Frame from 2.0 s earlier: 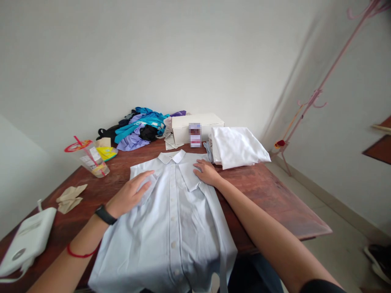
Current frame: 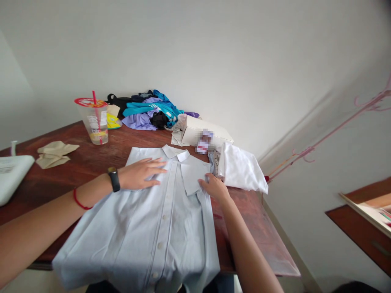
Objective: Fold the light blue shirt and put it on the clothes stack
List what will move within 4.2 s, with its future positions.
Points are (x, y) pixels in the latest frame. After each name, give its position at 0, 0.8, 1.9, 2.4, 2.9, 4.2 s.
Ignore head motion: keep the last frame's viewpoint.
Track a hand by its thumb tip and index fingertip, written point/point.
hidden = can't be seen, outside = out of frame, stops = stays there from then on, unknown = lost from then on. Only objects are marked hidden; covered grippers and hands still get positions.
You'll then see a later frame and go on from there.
left hand: (160, 183)/(168, 175) (169, 203)/(179, 189) (168, 203)/(179, 189) (168, 203)/(179, 189) (168, 203)/(179, 189) (188, 166)/(196, 180)
right hand: (201, 180)/(205, 177) (200, 179)/(201, 175) (203, 175)/(201, 174) (200, 176)/(199, 170) (201, 176)/(201, 162) (195, 181)/(197, 167)

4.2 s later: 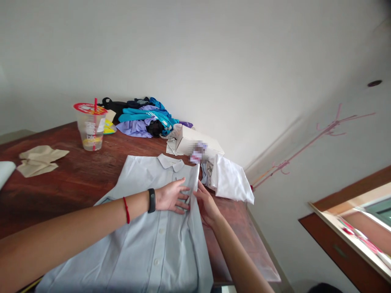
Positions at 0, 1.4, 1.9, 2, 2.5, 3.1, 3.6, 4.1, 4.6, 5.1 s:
light blue button-up shirt: (147, 226) (137, 233) (136, 233) (136, 232) (139, 225) (141, 221) (143, 226) (145, 226) (151, 228) (151, 228)
left hand: (186, 178)/(193, 191) (188, 188)/(184, 188) (179, 183)/(186, 168) (177, 180)/(184, 171) (174, 177)/(177, 169) (172, 174)/(176, 166) (184, 192)/(189, 185) (181, 173)/(183, 168) (180, 169)/(180, 164) (172, 215)/(194, 210)
right hand: (193, 193)/(193, 178) outside outside outside outside/(142, 280) outside/(146, 242) outside outside outside outside/(189, 291)

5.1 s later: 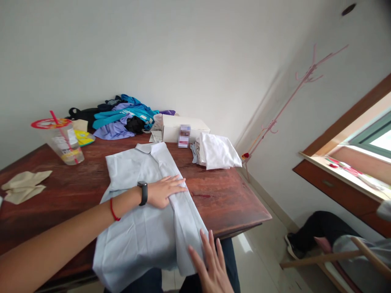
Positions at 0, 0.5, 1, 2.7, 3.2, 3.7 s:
light blue button-up shirt: (150, 213) (147, 212) (147, 209) (144, 221) (152, 218) (151, 216)
left hand: (167, 198)/(187, 189) (181, 228)/(197, 212) (179, 222)/(195, 203) unknown
right hand: (188, 279)/(191, 248) (190, 260)/(190, 230) (206, 262)/(190, 242) outside outside/(149, 285) (159, 286)/(158, 292)

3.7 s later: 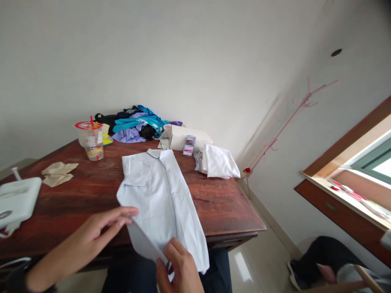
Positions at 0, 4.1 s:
light blue button-up shirt: (160, 208) (180, 204)
left hand: (119, 215)/(131, 204) (179, 226)/(193, 204)
right hand: (163, 266)/(162, 269) (218, 233)/(210, 238)

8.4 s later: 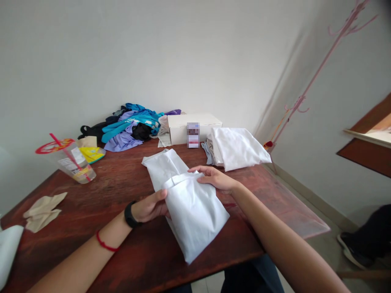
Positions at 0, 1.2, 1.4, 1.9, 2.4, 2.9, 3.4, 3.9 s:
light blue button-up shirt: (186, 203) (187, 206) (187, 206) (186, 206) (185, 206) (187, 207) (187, 205) (190, 216)
left hand: (170, 185)/(183, 180) (197, 226)/(203, 201) (200, 245)/(208, 204) (199, 232)/(203, 199) (199, 236)/(201, 197) (194, 231)/(201, 202) (186, 213)/(192, 193) (185, 210)/(187, 185)
right hand: (196, 182)/(188, 173) (199, 196)/(189, 175) (200, 195)/(191, 171) (212, 212)/(189, 188) (216, 218)/(212, 219) (229, 238)/(219, 223) (215, 251)/(190, 221) (227, 272)/(200, 246)

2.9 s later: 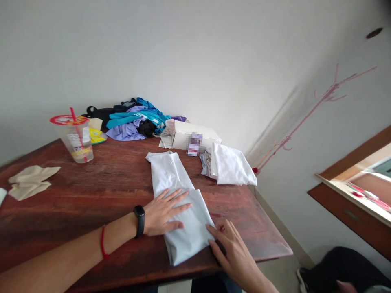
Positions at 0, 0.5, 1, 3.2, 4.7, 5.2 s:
light blue button-up shirt: (180, 208) (180, 205) (181, 216) (188, 214) (181, 222) (184, 218)
left hand: (184, 230)/(194, 205) (178, 213)/(186, 195) (177, 210)/(183, 188) (174, 174)/(176, 190) (202, 201)/(208, 196) (197, 193)/(203, 185)
right hand: (213, 243)/(205, 229) (198, 254)/(180, 221) (206, 274)/(185, 246) (214, 209)/(202, 191) (189, 232)/(195, 208) (188, 242)/(183, 220)

